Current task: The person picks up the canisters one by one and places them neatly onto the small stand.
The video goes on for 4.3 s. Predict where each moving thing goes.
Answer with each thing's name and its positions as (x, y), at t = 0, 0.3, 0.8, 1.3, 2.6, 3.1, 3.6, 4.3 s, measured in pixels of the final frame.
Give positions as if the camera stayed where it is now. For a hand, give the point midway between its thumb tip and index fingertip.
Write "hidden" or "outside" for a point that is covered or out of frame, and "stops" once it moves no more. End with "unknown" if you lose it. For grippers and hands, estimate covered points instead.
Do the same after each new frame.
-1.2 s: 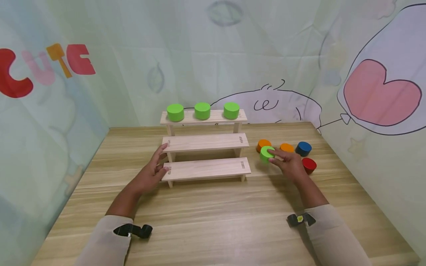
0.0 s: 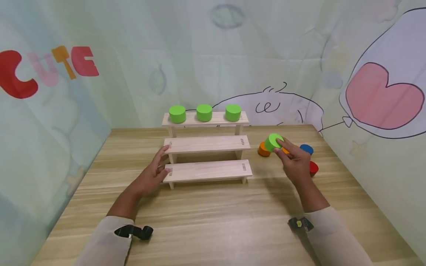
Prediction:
green round canister: (274, 143) (270, 138) (260, 129) (238, 123) (186, 135) (179, 138) stops
right hand: (267, 143) (265, 140) (254, 131) (232, 126) (180, 136) (172, 138) stops

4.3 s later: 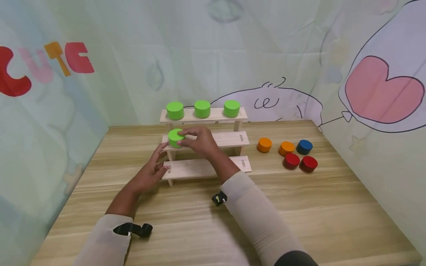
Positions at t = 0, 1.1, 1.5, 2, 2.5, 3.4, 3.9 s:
right hand: (171, 138) (185, 140) (197, 140) (212, 143) (226, 146) (257, 151) (269, 148)

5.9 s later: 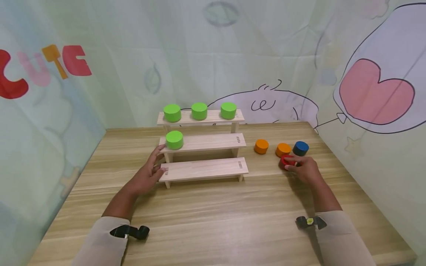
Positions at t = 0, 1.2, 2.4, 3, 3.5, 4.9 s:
red round canister: (287, 162) (285, 148) (280, 129) (268, 123) (242, 121) (201, 136)
right hand: (276, 161) (277, 148) (271, 132) (259, 124) (234, 122) (191, 135)

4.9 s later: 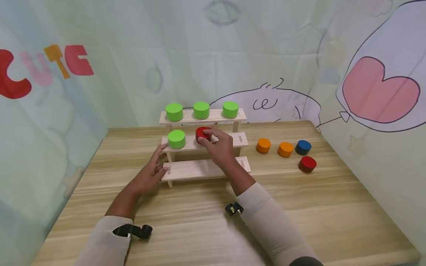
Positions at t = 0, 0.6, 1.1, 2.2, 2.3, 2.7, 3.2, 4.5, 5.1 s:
right hand: (193, 134) (191, 136) (194, 137) (227, 141) (231, 141) (243, 144) (257, 146) (285, 149) (294, 154)

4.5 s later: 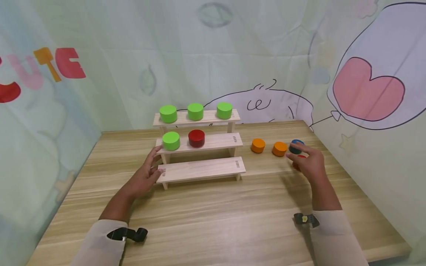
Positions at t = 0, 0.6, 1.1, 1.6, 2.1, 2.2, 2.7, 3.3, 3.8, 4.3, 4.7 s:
red round canister: (300, 163) (300, 163) (301, 163) (301, 163) (301, 163) (301, 162) (300, 161) (301, 156) (299, 152) (295, 147) (294, 144)
right hand: (279, 148) (288, 153) (289, 156) (290, 158) (289, 160) (289, 161) (288, 159) (289, 153) (289, 148) (284, 144) (283, 143)

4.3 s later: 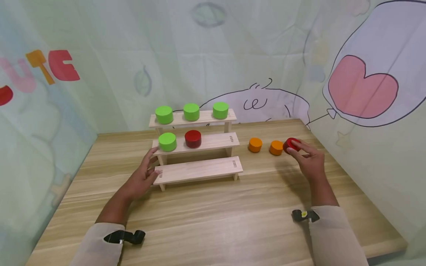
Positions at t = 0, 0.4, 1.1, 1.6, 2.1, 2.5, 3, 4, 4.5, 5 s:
red round canister: (292, 146) (290, 143) (278, 137) (270, 128) (253, 123) (236, 129) (227, 133) (223, 136) stops
right hand: (281, 143) (279, 142) (267, 137) (260, 128) (243, 123) (226, 128) (216, 132) (211, 135) (212, 136) (218, 137)

